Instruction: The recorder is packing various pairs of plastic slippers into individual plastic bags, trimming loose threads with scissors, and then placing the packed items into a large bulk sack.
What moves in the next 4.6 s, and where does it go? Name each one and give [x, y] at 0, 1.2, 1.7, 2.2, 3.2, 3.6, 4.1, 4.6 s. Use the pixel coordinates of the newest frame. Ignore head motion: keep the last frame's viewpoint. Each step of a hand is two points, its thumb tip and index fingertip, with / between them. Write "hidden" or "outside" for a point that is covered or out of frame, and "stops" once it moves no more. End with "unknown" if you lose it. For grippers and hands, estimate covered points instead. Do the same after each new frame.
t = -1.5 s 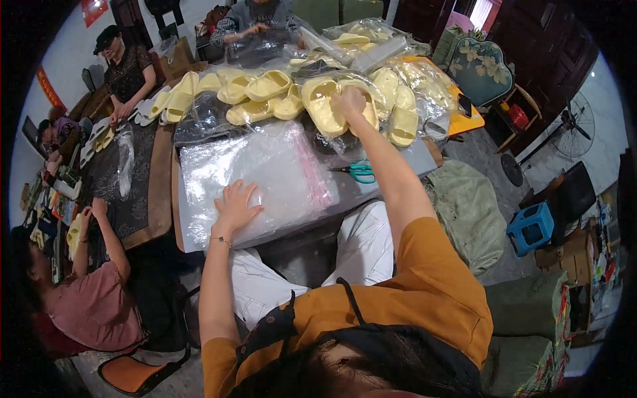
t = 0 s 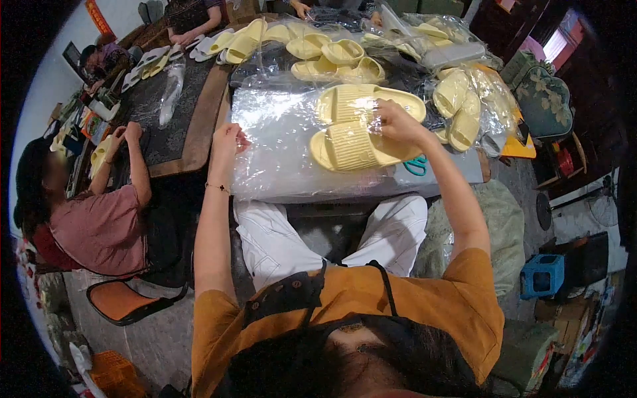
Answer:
pair of yellow slippers: [364, 126] [410, 93] [415, 95] stops
clear plastic bag: [311, 134] [297, 143] stops
left hand: [237, 125]/[241, 131] [228, 129]/[227, 135] [238, 101]/[236, 108] [233, 110]/[229, 110] [278, 168]/[273, 137] [276, 168]/[272, 138] [275, 168]/[271, 138] [272, 129]/[274, 107]
right hand: [373, 127]/[365, 121] [416, 89]/[425, 86] [346, 99]/[347, 98] [353, 92]/[355, 96] [275, 168]/[267, 144] [339, 149]/[340, 126] [310, 134]/[311, 110] [313, 136]/[320, 114]

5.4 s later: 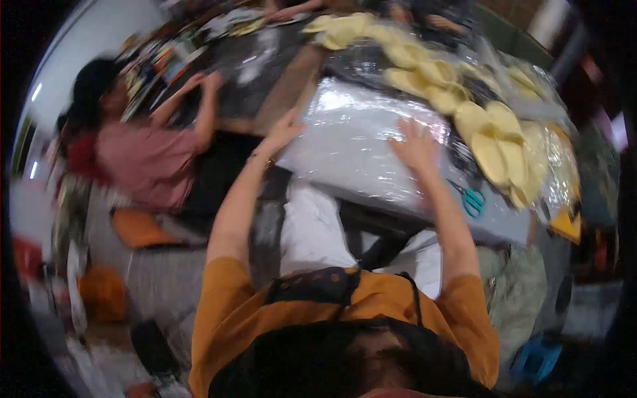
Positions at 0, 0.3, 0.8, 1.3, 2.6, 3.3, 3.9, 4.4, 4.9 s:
pair of yellow slippers: [493, 141] [493, 141] [493, 141] [493, 141] [393, 137] [392, 142] stops
left hand: [306, 127]/[302, 112] [327, 143]/[313, 126] [342, 151]/[328, 131] [326, 153]/[329, 130] [355, 163]/[355, 141] [394, 172]/[404, 158] stops
right hand: [392, 142]/[405, 120] [408, 141]/[405, 125] [415, 119]/[420, 101] [414, 139]/[415, 126] [393, 133]/[403, 134] [420, 175]/[420, 174] stops

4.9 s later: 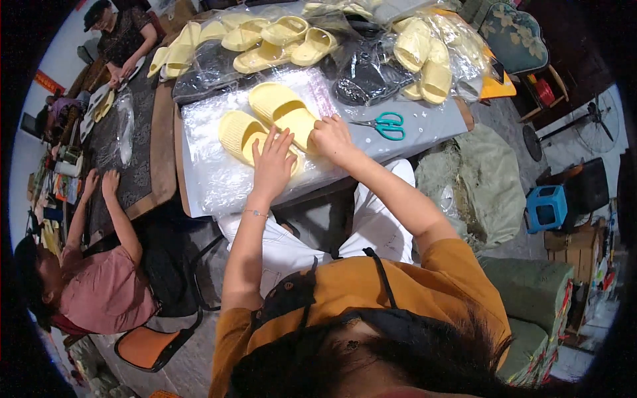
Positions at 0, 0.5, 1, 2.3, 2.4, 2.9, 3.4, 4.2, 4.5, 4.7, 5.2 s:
right hand: [316, 140]/[318, 140] [315, 136]/[317, 137] [314, 138]/[316, 138] [312, 133]/[316, 132] [312, 132]/[317, 130] [316, 122]/[317, 126] [430, 115]/[428, 118] [431, 115]/[432, 116] [446, 129]/[445, 130] [461, 141]/[460, 134] [466, 144]/[472, 143]

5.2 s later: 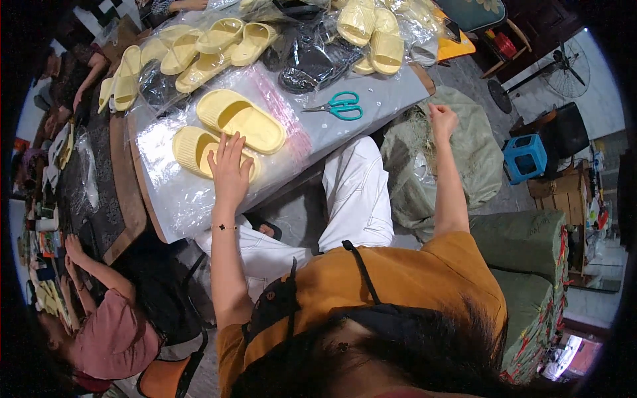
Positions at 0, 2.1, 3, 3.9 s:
pair of yellow slippers: [229, 136] [193, 135] [110, 193] [69, 285]
right hand: [429, 108]/[434, 106] [420, 107]/[423, 112] [404, 104]/[402, 104] [323, 105]/[319, 85]

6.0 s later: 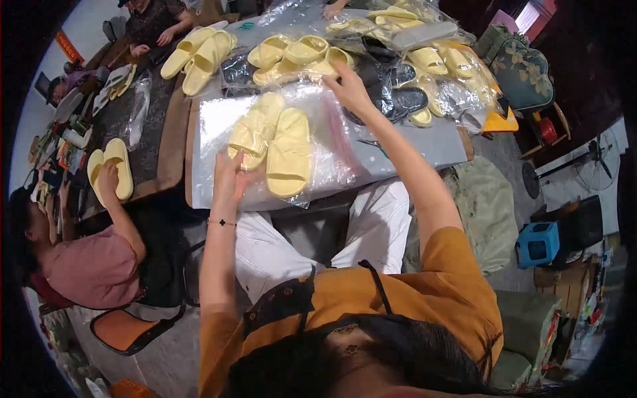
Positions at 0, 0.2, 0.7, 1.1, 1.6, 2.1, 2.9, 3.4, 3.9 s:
pair of yellow slippers: [273, 142] [268, 146] [272, 142] [265, 126] [259, 138] [258, 138] [268, 145] [260, 150] [259, 147]
clear plastic bag: [289, 144] [282, 145] [287, 142] [275, 135] [270, 145] [274, 142] [279, 144] [275, 150] [271, 147]
left hand: [237, 152]/[236, 143] [228, 153]/[228, 143] [226, 150]/[232, 140] [200, 112]/[205, 107] [212, 134]/[202, 128] [206, 126]/[207, 132] [215, 131]/[214, 133] [217, 132]/[217, 136] [215, 126]/[212, 133]
right hand: [317, 77]/[324, 64] [322, 94]/[322, 92] [341, 95]/[339, 94] [349, 114]/[342, 106] [332, 105]/[333, 99] [347, 124]/[346, 126] [344, 79]/[350, 77] [279, 142]/[266, 129] [249, 150]/[259, 140]

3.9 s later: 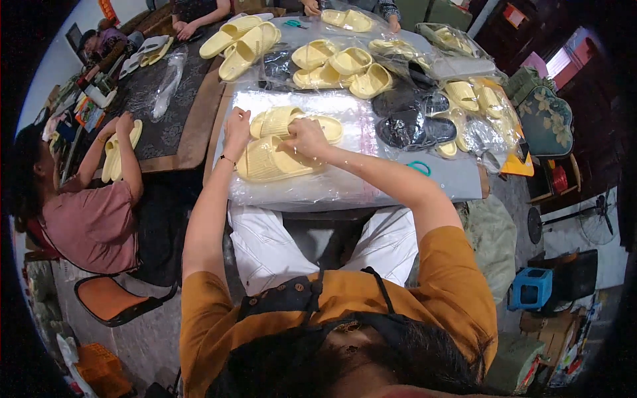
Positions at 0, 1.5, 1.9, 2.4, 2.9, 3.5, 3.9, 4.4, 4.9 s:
pair of yellow slippers: [287, 143] [278, 156] [384, 133] [295, 136] [286, 148] stops
left hand: [250, 113]/[244, 119] [240, 160]/[238, 140] [266, 154]/[252, 133] [265, 159]/[255, 138] [262, 165]/[253, 143] stops
right hand: [281, 144]/[293, 137] [278, 144]/[289, 143] [383, 123]/[389, 127] [299, 128]/[308, 131] [354, 126]/[353, 121] [345, 112]/[353, 110] [347, 101]/[350, 89] [352, 90]/[354, 85] [309, 128]/[304, 123]

